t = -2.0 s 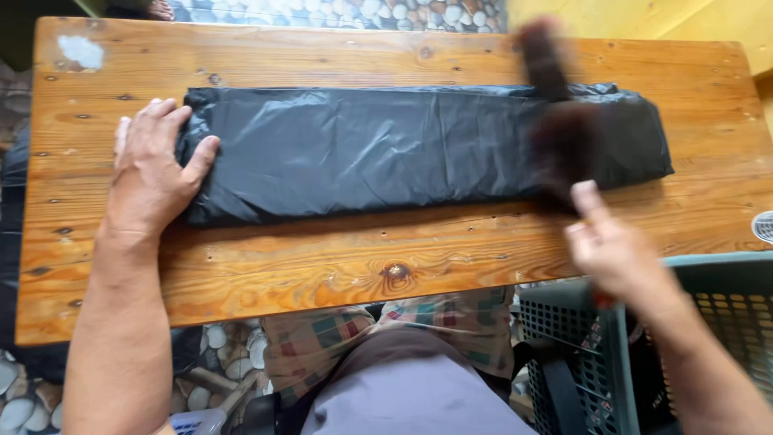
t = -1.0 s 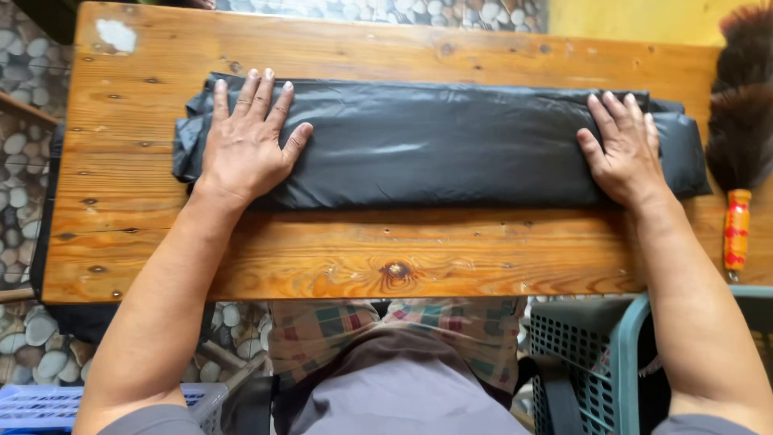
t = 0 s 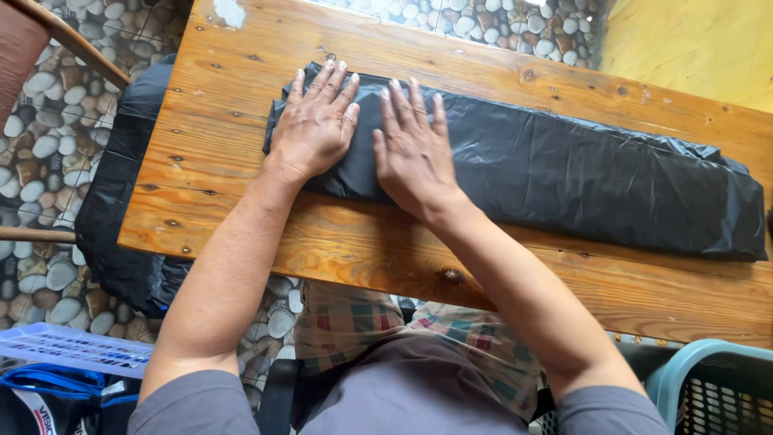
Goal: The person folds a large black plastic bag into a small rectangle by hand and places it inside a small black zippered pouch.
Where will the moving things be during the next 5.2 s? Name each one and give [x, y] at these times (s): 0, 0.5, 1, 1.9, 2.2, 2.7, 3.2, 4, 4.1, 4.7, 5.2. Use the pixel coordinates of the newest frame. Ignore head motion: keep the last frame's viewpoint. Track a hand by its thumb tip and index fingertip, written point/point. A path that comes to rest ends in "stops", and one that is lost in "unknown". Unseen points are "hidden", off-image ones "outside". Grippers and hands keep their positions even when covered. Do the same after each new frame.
black plastic bag: [513, 167] [510, 166] [515, 168] [513, 169] [522, 171] [546, 178] [550, 174] [546, 175] [550, 172] [553, 174] [561, 171]
left hand: [358, 109]/[355, 75] [316, 102]/[273, 69] [286, 133]/[270, 132] [347, 169]/[288, 123] [350, 180]/[314, 121] [363, 184]/[386, 142] [408, 206]/[402, 147] [401, 114]/[397, 76] [409, 120]/[405, 85] [394, 120]/[370, 76] [390, 150]/[363, 127]
right hand: [376, 136]/[384, 92] [356, 134]/[359, 94] [355, 134]/[360, 94] [350, 137]/[360, 95] [346, 141]/[357, 95] [414, 69]/[421, 73] [406, 112]/[421, 82] [405, 124]/[403, 90] [408, 124]/[406, 89] [394, 159]/[403, 116] [402, 154]/[410, 113]

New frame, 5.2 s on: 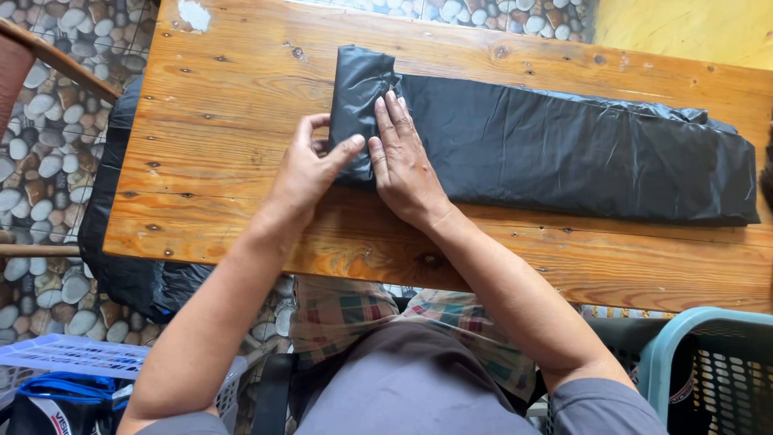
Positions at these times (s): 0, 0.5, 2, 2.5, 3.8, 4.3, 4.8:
black plastic bag: [531, 147] [525, 150] [560, 155] stops
left hand: [359, 140]/[333, 120] [373, 146]/[334, 125] [413, 182]/[401, 116] [418, 194]/[396, 124] [450, 129]/[440, 80] [448, 134]/[438, 88] [460, 135]/[460, 78]
right hand: [372, 143]/[376, 102] [387, 125]/[384, 86] [436, 128]/[434, 115] [443, 111]/[449, 83] [457, 136]/[477, 93] [462, 129]/[478, 94] [459, 138]/[461, 104]

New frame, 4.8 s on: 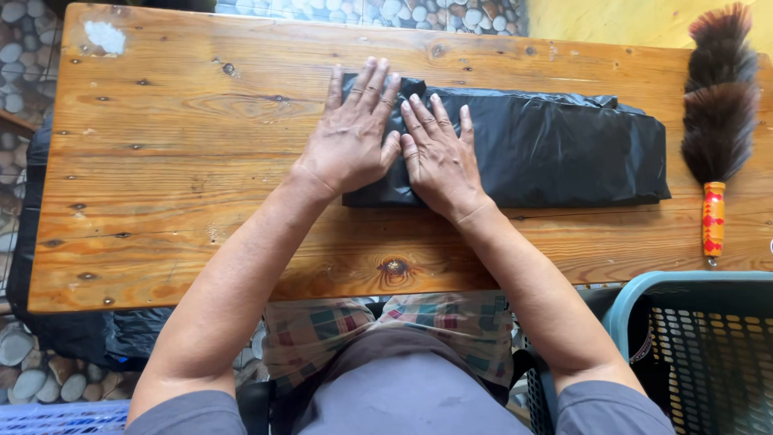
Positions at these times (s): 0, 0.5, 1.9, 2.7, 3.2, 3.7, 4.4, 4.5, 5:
left hand: [405, 138]/[398, 80] [416, 147]/[409, 107] [371, 116]/[348, 101] [423, 141]/[420, 101] [425, 151]/[428, 103] [426, 154]/[430, 106] [426, 155]/[444, 115] [438, 156]/[444, 115] [454, 172]/[441, 115]
right hand: [405, 140]/[402, 106] [437, 155]/[438, 119] [425, 157]/[437, 129] [435, 153]/[440, 123] [431, 153]/[440, 117] [432, 155]/[437, 115] [516, 115]/[515, 88] [553, 99]/[547, 76] [669, 107]/[619, 92]

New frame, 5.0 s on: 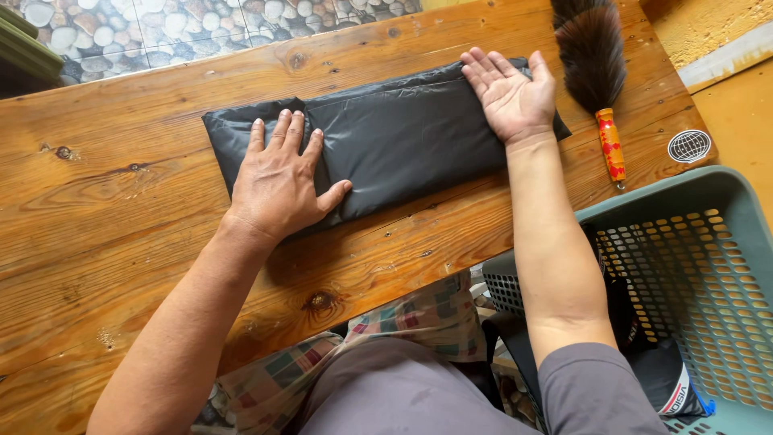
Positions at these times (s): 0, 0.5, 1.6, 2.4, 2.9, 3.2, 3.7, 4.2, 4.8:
black plastic bag: [389, 143] [385, 143] [389, 138] [367, 137] [323, 155] [321, 152] [311, 147] stops
left hand: [350, 184]/[318, 129] [350, 183]/[319, 129] [350, 181]/[318, 132] [349, 182]/[316, 130] [335, 168]/[319, 125] [334, 173]/[315, 121] [326, 228]/[289, 155] [283, 206]/[233, 148] [308, 221]/[257, 153]
right hand: [536, 53]/[491, 50] [611, 59]/[588, 48] [472, 147]/[491, 156] [436, 171]/[435, 137] [381, 204]/[346, 151] [376, 191]/[330, 144] [366, 198]/[318, 143] [321, 229]/[303, 156] [315, 190]/[274, 141]

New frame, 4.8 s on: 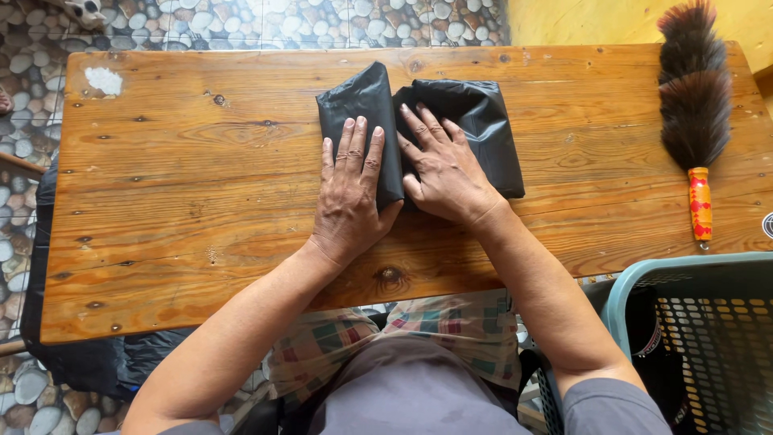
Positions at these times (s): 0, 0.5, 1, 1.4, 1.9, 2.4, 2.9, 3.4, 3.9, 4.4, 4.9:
black plastic bag: [419, 139] [419, 141] [415, 144] [415, 144] [415, 144] [417, 145] [412, 143] [422, 138] [388, 134] [369, 145] [395, 136]
left hand: [397, 204]/[382, 131] [401, 205]/[398, 141] [406, 206]/[400, 145] [415, 212]/[401, 150] [430, 213]/[402, 147] [429, 212]/[401, 147] [430, 210]/[401, 151] [428, 209]/[401, 154] [398, 199]/[387, 141] [360, 134]/[318, 106] [377, 142]/[333, 82]
right hand: [410, 179]/[388, 128] [407, 146]/[398, 106] [415, 131]/[400, 89] [418, 167]/[416, 133] [488, 132]/[519, 110] [412, 130]/[413, 93] [474, 127]/[502, 101] [510, 156]/[505, 147] [402, 193]/[424, 132] [396, 175]/[404, 129] [407, 123]/[428, 102]

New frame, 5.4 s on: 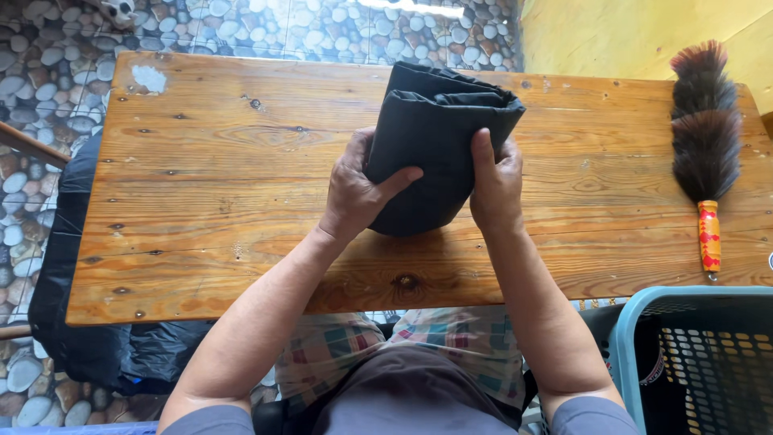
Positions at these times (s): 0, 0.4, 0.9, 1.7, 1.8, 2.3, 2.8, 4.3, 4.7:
black plastic bag: [435, 147] [430, 157] [416, 195] [418, 183] [416, 184] [424, 181] [424, 179] [425, 172] [403, 129]
left hand: [423, 174]/[390, 141] [425, 171]/[393, 152] [439, 169]/[410, 149] [395, 135]/[368, 107] [393, 133]/[359, 99] [402, 142]/[385, 143] [401, 138]/[396, 149] [405, 154]/[382, 125] [355, 115]/[354, 105]
right hand: [485, 123]/[477, 134] [457, 135]/[511, 71] [425, 129]/[416, 126] [441, 125]/[452, 150] [446, 124]/[455, 150] [449, 121]/[443, 104] [401, 128]/[423, 141] [405, 113]/[430, 139] [489, 74]/[483, 57]

